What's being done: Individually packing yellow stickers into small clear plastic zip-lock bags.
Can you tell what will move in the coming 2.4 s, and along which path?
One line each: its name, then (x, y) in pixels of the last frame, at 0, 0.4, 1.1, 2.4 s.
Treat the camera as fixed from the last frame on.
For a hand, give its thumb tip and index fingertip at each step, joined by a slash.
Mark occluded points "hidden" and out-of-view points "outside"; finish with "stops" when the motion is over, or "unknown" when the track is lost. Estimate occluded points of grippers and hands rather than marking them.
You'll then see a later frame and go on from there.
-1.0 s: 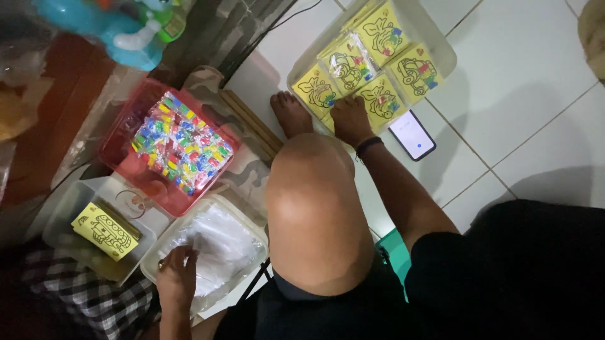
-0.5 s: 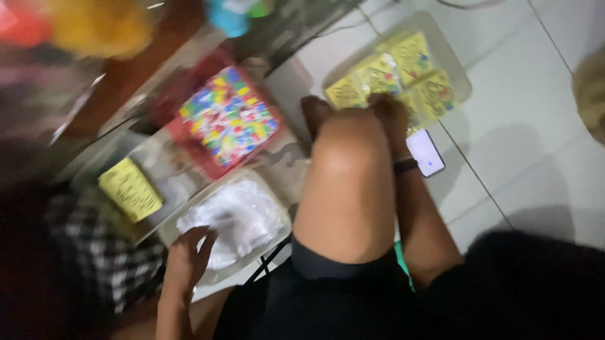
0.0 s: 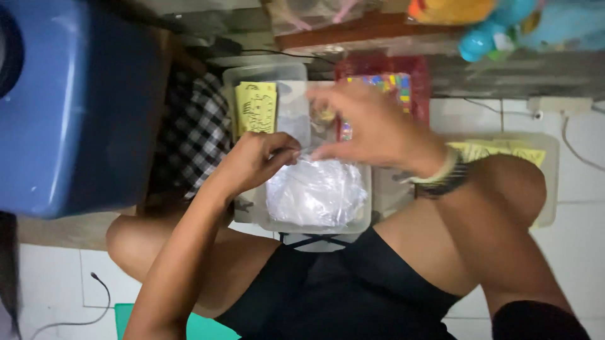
small clear plastic zip-lock bag: (310, 154) (295, 124) (285, 130) (294, 128)
left hand: (291, 156)/(295, 152) (268, 146)/(267, 136) (269, 122)/(257, 95) (283, 138)/(283, 129)
right hand: (320, 155)/(316, 106) (316, 98)/(319, 89) (295, 118)/(298, 113) (304, 120)/(302, 86)

